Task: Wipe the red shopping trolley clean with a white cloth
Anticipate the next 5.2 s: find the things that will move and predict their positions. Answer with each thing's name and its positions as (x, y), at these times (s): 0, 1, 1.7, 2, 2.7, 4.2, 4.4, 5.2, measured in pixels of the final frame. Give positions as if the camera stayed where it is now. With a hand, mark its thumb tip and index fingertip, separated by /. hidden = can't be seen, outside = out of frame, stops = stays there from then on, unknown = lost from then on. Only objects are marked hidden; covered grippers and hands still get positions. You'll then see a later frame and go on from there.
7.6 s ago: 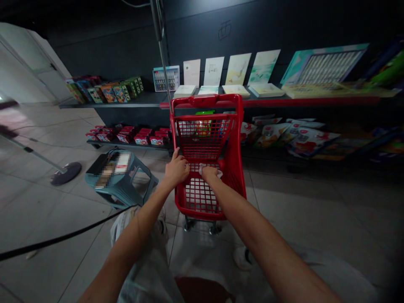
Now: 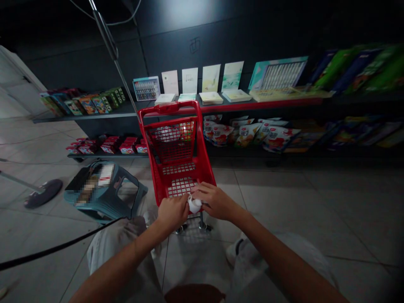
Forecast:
red shopping trolley: (177, 158) (188, 160) (185, 158) (185, 159) (183, 163) (204, 160) (207, 161) (209, 161)
white cloth: (194, 205) (204, 178) (191, 198) (191, 202) (196, 173) (225, 149) (239, 143) (212, 163)
left hand: (187, 202)/(188, 201) (188, 204)/(184, 206) (180, 196)/(175, 202) (178, 197)/(173, 204) (168, 202)/(160, 209) (188, 204)/(178, 206) stops
right hand: (200, 201)/(193, 201) (210, 177)/(205, 177) (199, 195)/(195, 195) (190, 208)/(191, 201) (196, 176)/(195, 172) (226, 154)/(223, 146) (241, 146)/(239, 138) (215, 165)/(214, 164)

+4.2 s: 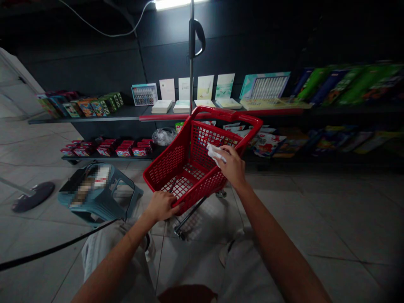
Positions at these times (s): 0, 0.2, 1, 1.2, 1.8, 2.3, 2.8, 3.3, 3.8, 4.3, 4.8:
red shopping trolley: (197, 163) (200, 164) (201, 164) (200, 164) (205, 165) (203, 164) (201, 164) (204, 164) (205, 162) (200, 161) (201, 158)
white cloth: (216, 153) (228, 148) (204, 166) (198, 172) (178, 192) (203, 172) (219, 160) (190, 184) (173, 191) (187, 177) (209, 153)
left hand: (181, 204)/(172, 207) (181, 204)/(172, 207) (180, 202)/(172, 205) (180, 201)/(171, 205) (182, 204)/(176, 205) (182, 203)/(173, 206) (178, 203)/(170, 207) (177, 203)/(168, 208) (178, 203)/(170, 206) (180, 199)/(171, 202) (177, 188)/(169, 192)
right hand: (217, 158)/(214, 151) (230, 150)/(228, 143) (207, 168)/(206, 166) (199, 174)/(201, 175) (179, 193)/(182, 191) (204, 173)/(205, 175) (220, 159)/(222, 162) (193, 185)/(194, 186) (172, 189)/(174, 191) (189, 179)/(191, 180) (212, 157)/(212, 158)

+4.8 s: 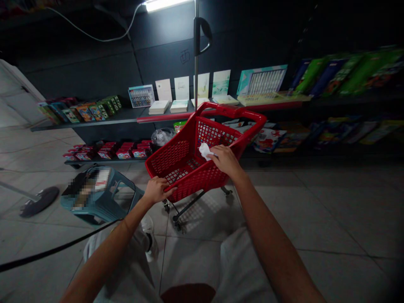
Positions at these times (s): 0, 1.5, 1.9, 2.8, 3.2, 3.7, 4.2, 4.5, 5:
white cloth: (205, 151) (216, 160) (229, 160) (259, 159) (205, 166) (187, 176) (239, 147) (213, 153) (191, 164)
left hand: (175, 188)/(167, 192) (165, 180)/(164, 176) (160, 178)/(161, 173) (160, 181)/(161, 172) (164, 181)/(166, 177) (163, 181)/(164, 177) (165, 183)/(166, 177) (166, 183)/(167, 177) (161, 182)/(164, 174)
right hand: (208, 155)/(208, 157) (197, 166)/(197, 160) unknown

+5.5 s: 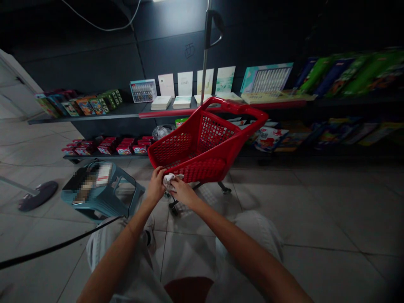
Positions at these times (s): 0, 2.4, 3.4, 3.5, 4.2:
white cloth: (170, 181) (192, 182) (217, 155) (215, 155) (233, 148)
left hand: (163, 180)/(168, 170) (168, 177)/(168, 172) (166, 175)/(167, 171) (164, 175)/(166, 170) (169, 173)/(165, 157)
right hand: (173, 189)/(171, 182) (187, 179)/(189, 179) (214, 161)/(217, 156) (211, 162)/(214, 156) (233, 153)/(236, 151)

